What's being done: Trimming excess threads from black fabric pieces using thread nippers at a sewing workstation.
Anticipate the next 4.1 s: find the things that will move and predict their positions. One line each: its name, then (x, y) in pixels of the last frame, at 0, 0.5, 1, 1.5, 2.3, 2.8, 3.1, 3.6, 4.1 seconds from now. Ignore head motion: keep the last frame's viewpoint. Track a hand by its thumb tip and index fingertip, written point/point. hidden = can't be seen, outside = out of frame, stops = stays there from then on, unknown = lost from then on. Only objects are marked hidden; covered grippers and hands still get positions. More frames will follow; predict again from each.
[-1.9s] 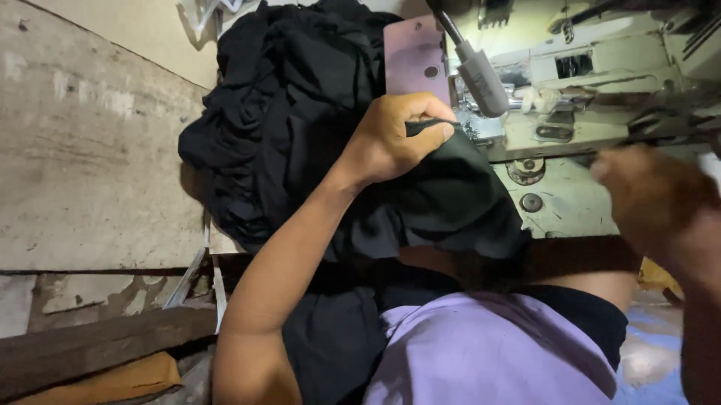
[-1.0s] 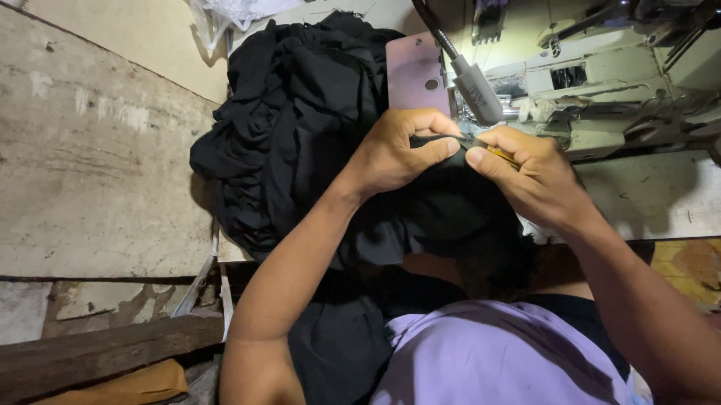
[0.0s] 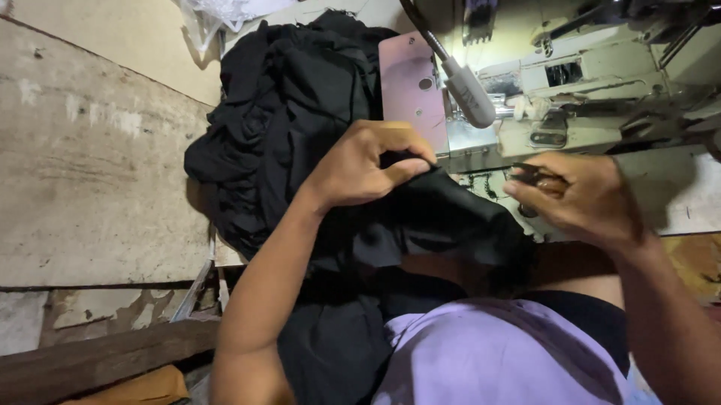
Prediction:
orange-handled thread nippers: (541, 179) (587, 195) stops
black fabric garment: (445, 216) (427, 232) (424, 165) (428, 141) (418, 142) (410, 139) (442, 175) (421, 182) (431, 181)
left hand: (429, 162)/(432, 167) (435, 206)/(443, 198) (383, 97)/(382, 89) (433, 161)/(436, 155) (446, 174)/(441, 167) (425, 167)/(427, 158) (430, 163)/(432, 158) (388, 132)/(395, 130) (428, 130)/(417, 145)
right hand: (512, 190)/(526, 182) (458, 221)/(444, 193) (461, 161)/(466, 159) (483, 153)/(478, 143) (462, 166)/(476, 143) (443, 168)/(445, 156) (470, 152)/(465, 152) (479, 134)/(470, 139) (483, 131)/(466, 136)

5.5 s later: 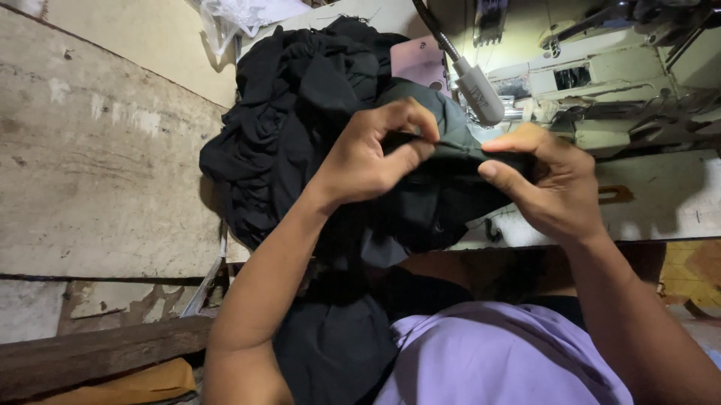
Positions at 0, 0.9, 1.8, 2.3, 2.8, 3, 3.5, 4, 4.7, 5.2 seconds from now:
black fabric garment: (439, 186) (441, 200) (441, 192) (432, 185) (434, 191) (433, 191) (434, 196) (365, 207) (435, 173) (433, 168)
left hand: (430, 144)/(433, 143) (445, 152)/(452, 151) (434, 163)/(445, 147) (431, 139)/(443, 140) (434, 147)/(451, 147) (435, 148)/(448, 147) (439, 164)/(446, 158) (382, 134)/(387, 135) (443, 83)/(436, 90) (437, 80)/(434, 80)
right hand: (484, 166)/(488, 148) (473, 164)/(467, 171) (470, 172)/(477, 152) (471, 165)/(473, 157) (471, 167)/(472, 160) (469, 168)/(470, 162) (467, 170)/(471, 157) (407, 181)/(407, 179) (483, 161)/(469, 164) (481, 174)/(508, 199)

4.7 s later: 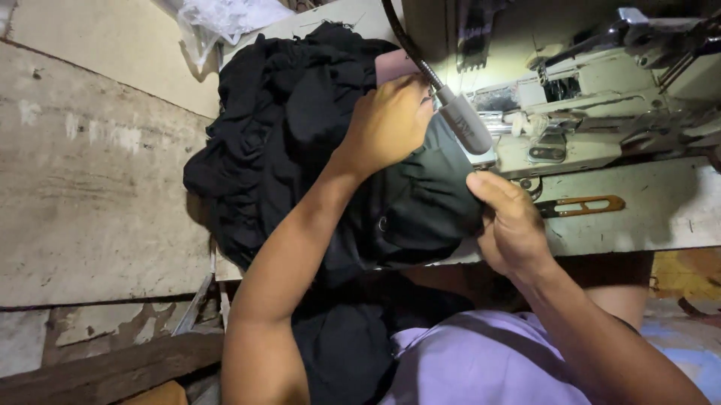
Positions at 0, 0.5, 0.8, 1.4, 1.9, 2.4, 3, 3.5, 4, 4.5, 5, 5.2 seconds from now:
black fabric garment: (422, 191) (421, 184) (419, 184) (421, 165) (386, 166) (385, 174) (400, 179) (429, 206) (436, 216) (433, 207) (417, 208) (417, 206)
left hand: (427, 99)/(421, 106) (422, 93)/(418, 93) (423, 88)/(419, 88) (406, 186)/(401, 188) (369, 191)/(360, 191) (405, 250)/(397, 251) (437, 281)/(427, 279) (417, 153)/(428, 144) (441, 166)/(439, 168) (416, 145)/(426, 144) (432, 110)/(423, 110) (432, 110)/(423, 109)
right hand: (470, 179)/(457, 182) (469, 192)/(497, 218) (466, 193)/(501, 221) (466, 169)/(463, 193) (372, 227)/(369, 218) (450, 185)/(429, 195) (469, 194)/(462, 179) (476, 199)/(463, 188) (477, 195)/(468, 187) (484, 200)/(468, 196) (463, 209)/(479, 234) (465, 210)/(487, 238)

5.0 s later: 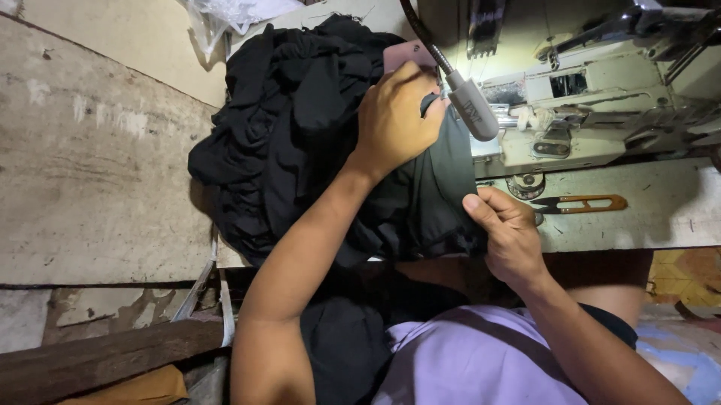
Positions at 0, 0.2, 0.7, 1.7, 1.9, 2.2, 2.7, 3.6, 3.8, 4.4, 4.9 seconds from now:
orange-handled thread nippers: (578, 205) (578, 205) (578, 205) (578, 205) (578, 205) (578, 205) (578, 205) (578, 205) (578, 205) (578, 205) (564, 212)
black fabric garment: (422, 197) (422, 194) (418, 180) (388, 159) (401, 168) (404, 170) (415, 171) (429, 172) (411, 159) (396, 169) (405, 187)
left hand: (441, 99)/(431, 99) (441, 99)/(432, 97) (429, 74)/(426, 67) (370, 241)/(383, 236) (403, 262)/(416, 262) (423, 268)/(439, 265) (447, 275)/(449, 272) (403, 166)/(416, 161) (375, 182)/(379, 173) (394, 245)/(411, 234) (365, 187)/(392, 174)
right hand: (468, 198)/(483, 224) (470, 200)/(491, 229) (471, 178)/(503, 206) (380, 219)/(385, 216) (459, 195)/(428, 200) (462, 203)/(444, 203) (476, 203)/(466, 194) (467, 177)/(459, 185) (469, 174)/(460, 173) (463, 196)/(452, 187) (571, 218)/(573, 203)

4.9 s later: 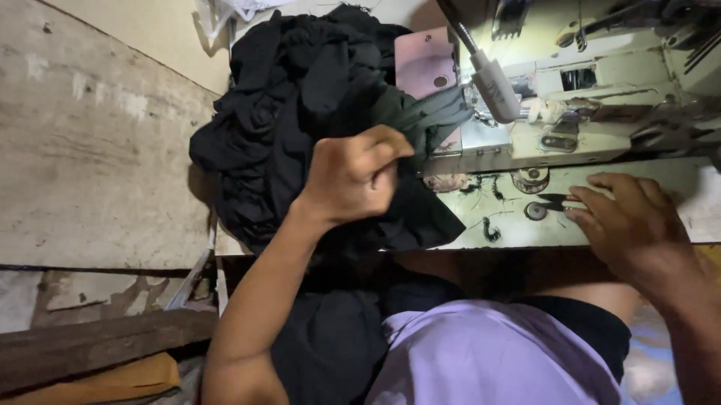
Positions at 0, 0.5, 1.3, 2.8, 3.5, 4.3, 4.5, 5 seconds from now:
orange-handled thread nippers: (569, 202) (599, 192) (524, 187) (556, 209) stops
black fabric garment: (419, 169) (415, 192) (403, 143) (451, 175) (407, 146) (421, 163) (423, 161) (451, 182)
left hand: (379, 168)/(407, 155) (426, 142)/(435, 140) (404, 218)/(402, 220) (438, 155)/(448, 137) (392, 197)/(382, 207) (423, 273)/(418, 277) (428, 270)/(423, 271) (435, 157)/(447, 156)
right hand: (575, 209)/(577, 194) (609, 208)/(599, 197) (510, 183)/(516, 175) (487, 178)/(478, 170) (398, 203)/(388, 199) (472, 182)/(458, 182) (476, 180)/(458, 178) (490, 177)/(479, 170)

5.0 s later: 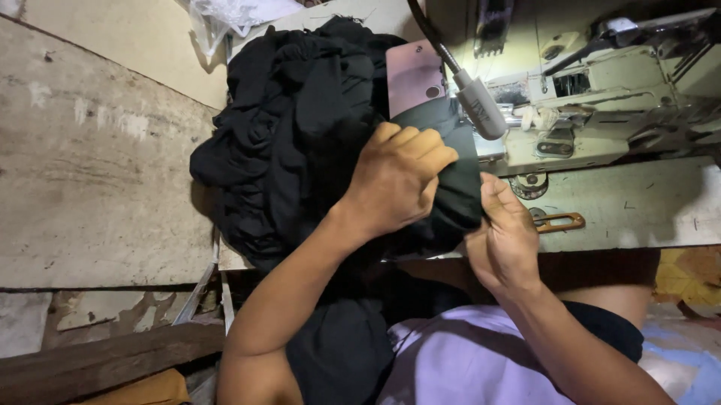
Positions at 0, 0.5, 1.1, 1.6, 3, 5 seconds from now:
orange-handled thread nippers: (555, 224) (555, 224) (555, 224) (555, 224) (555, 224) (536, 224)
black fabric garment: (448, 194) (448, 210) (451, 197) (447, 195) (453, 195) (424, 172)
left hand: (431, 171)/(442, 169) (454, 173)/(470, 147) (453, 169)/(468, 140) (445, 159)/(460, 137) (446, 192)/(456, 168) unknown
right hand: (489, 185)/(477, 179) (481, 202)/(466, 202) (492, 201)/(478, 212) (490, 195)/(480, 212) (491, 198)/(474, 195) (532, 212)/(535, 203)

